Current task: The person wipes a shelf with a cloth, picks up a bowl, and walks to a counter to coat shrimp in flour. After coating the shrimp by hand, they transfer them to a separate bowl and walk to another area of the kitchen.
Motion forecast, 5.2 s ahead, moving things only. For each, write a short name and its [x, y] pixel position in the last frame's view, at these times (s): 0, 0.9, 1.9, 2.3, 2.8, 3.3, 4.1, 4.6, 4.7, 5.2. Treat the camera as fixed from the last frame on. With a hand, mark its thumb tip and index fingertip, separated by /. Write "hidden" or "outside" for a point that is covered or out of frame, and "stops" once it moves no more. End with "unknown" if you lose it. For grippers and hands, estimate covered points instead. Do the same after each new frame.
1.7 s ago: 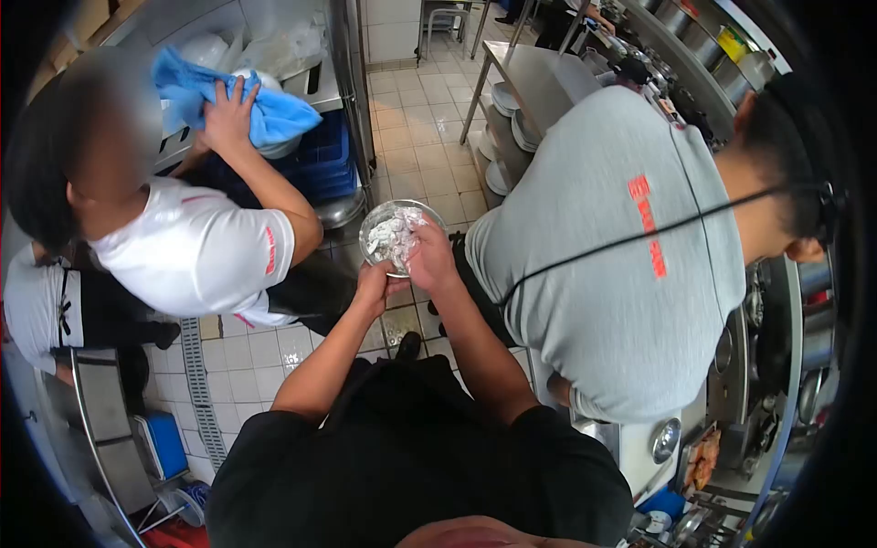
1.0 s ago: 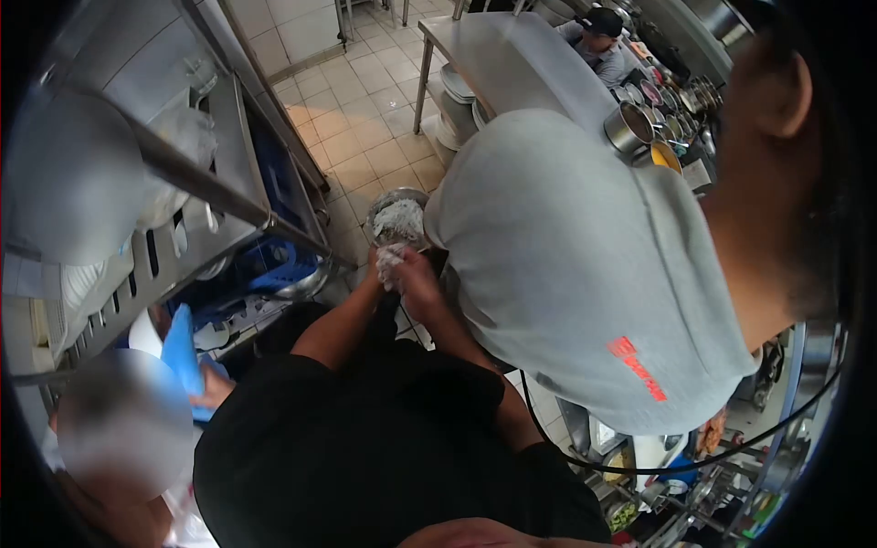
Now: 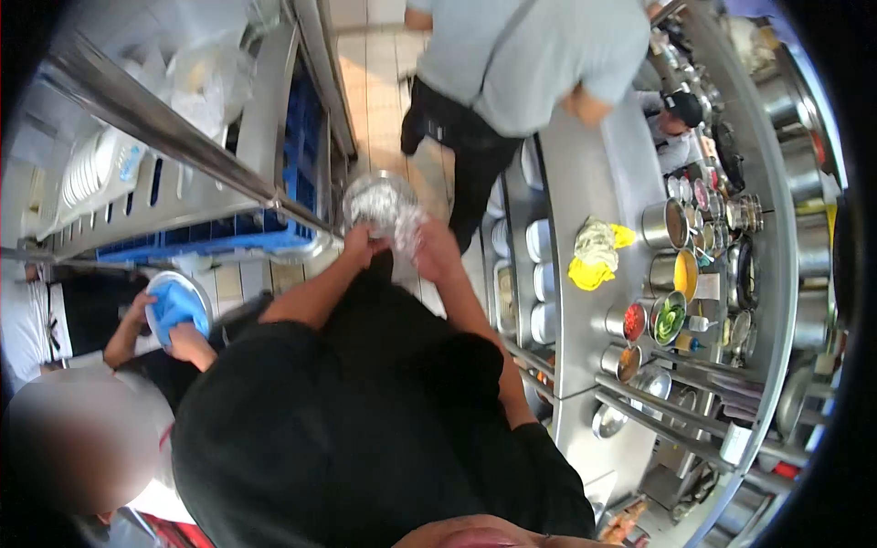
small steel bowl of floured shrimp: [378, 204] [421, 78] outside outside outside outside stops
left hand: [373, 225]/[379, 220] [417, 89]/[421, 92] outside outside outside outside outside outside outside outside
right hand: [421, 218]/[409, 207] [483, 81]/[482, 81] outside outside outside outside outside outside stops

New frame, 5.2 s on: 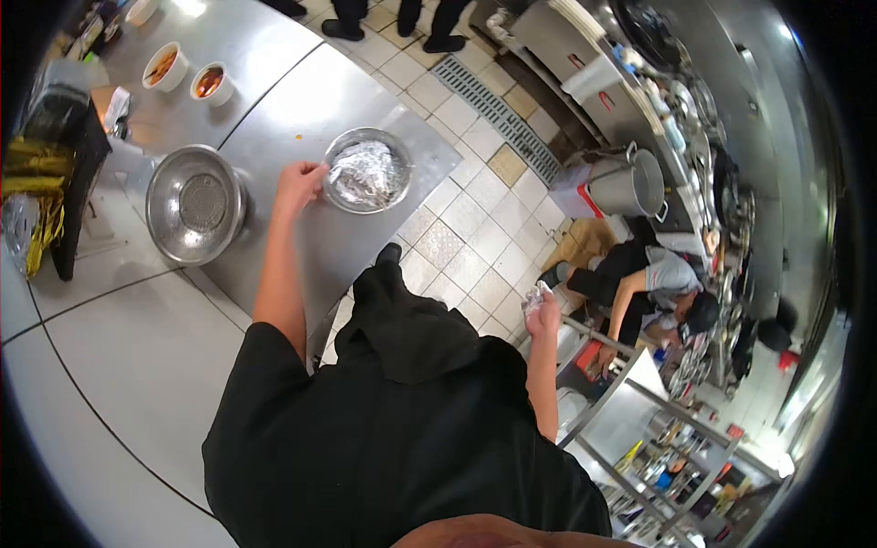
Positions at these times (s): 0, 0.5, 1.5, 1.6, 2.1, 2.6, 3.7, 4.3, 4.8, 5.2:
crumpled beige cloth: hidden hidden [621, 468] [621, 468] [621, 468] [620, 470] [628, 482] [633, 496] [640, 486] [637, 480]
left hand: [321, 166]/[319, 172] [373, 144]/[345, 141] [551, 495]/[553, 490] [559, 518]/[560, 515] [583, 506]/[582, 502] [619, 475]/[625, 466] [637, 482]/[635, 482] [635, 498]/[638, 497] [631, 494]/[640, 489] [632, 488]/[636, 484]
right hand: [543, 288]/[538, 283] [543, 389]/[544, 387] [494, 510]/[496, 510] [500, 519]/[501, 518] [521, 525]/[522, 525] [546, 527]/[547, 527] [579, 520]/[580, 518] [581, 528]/[583, 526] [584, 525]/[585, 524] [592, 520]/[592, 520]

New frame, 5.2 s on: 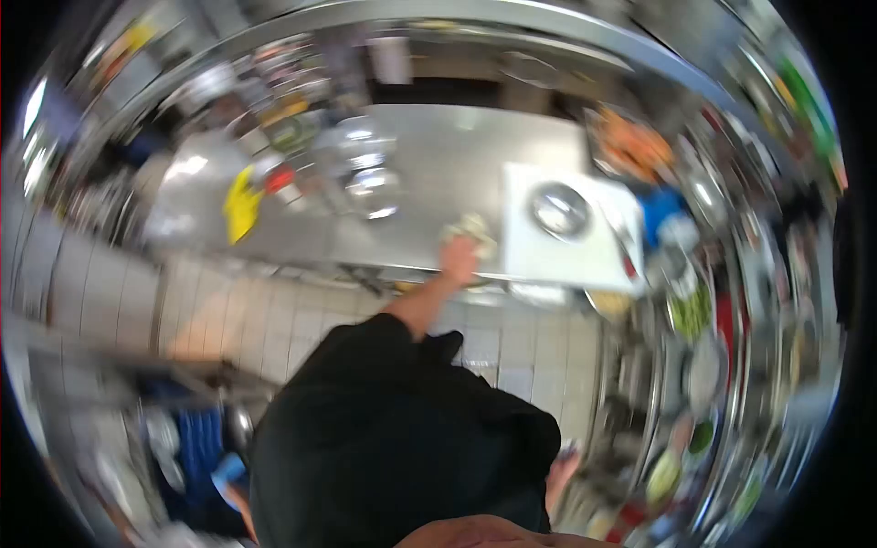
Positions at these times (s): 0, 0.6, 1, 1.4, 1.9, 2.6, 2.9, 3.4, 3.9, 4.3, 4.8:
crumpled beige cloth: [470, 237] [325, 352] [265, 398] [215, 348] [197, 363] [132, 293] [118, 293] [103, 222] [95, 206] [92, 210] [106, 197]
left hand: [475, 262]/[477, 246] [299, 389]/[294, 391] [263, 395]/[263, 399] [212, 343]/[213, 344] [186, 352]/[189, 357] [126, 289]/[129, 292] [113, 284]/[115, 293] [98, 220]/[102, 219] [90, 208]/[92, 206] [91, 207]/[91, 210] [107, 196]/[108, 195]
right hand: [572, 448]/[569, 447] [509, 354]/[512, 365] [366, 302]/[367, 307] [252, 275]/[252, 277] [157, 262]/[155, 264] [130, 241]/[128, 242] [125, 219]/[123, 220] [133, 199]/[131, 199] [128, 194]/[127, 195] [130, 197]/[128, 198] [132, 203]/[131, 203]

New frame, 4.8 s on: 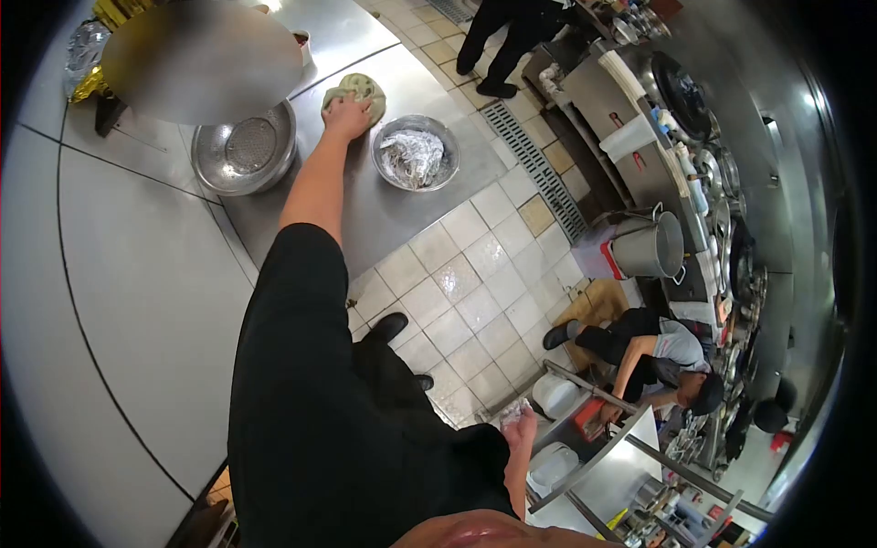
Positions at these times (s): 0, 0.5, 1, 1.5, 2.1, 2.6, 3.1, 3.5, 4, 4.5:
crumpled beige cloth: [354, 101] [350, 104] [277, 52] hidden hidden hidden hidden hidden hidden hidden
left hand: [367, 112]/[367, 101] [353, 102]/[350, 99] [269, 69]/[261, 62] [482, 272]/[483, 264] [529, 513]/[529, 515] outside outside outside outside outside
right hand: [525, 404]/[522, 402] [523, 379]/[520, 378] [528, 383]/[524, 380] [531, 456]/[530, 453] outside outside outside outside outside outside

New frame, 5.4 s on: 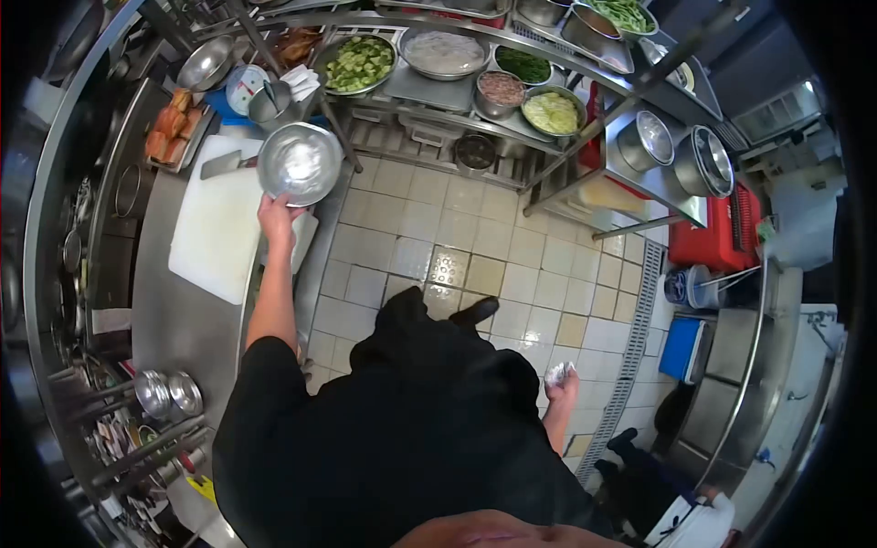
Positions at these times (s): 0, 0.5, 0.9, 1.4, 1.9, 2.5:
empty shallow steel bowl: [300, 164] [511, 139] [620, 219] [693, 248] [689, 254] [724, 295]
left hand: [285, 194]/[283, 185] [485, 160]/[485, 150] [604, 231]/[601, 232] [679, 247]/[675, 247] [679, 262]/[676, 262] [718, 296]/[714, 295]
right hand: [571, 368]/[567, 366] [626, 314]/[624, 310] [636, 356]/[636, 352] [668, 370]/[667, 367] [685, 366]/[685, 366] [676, 421]/[678, 419]

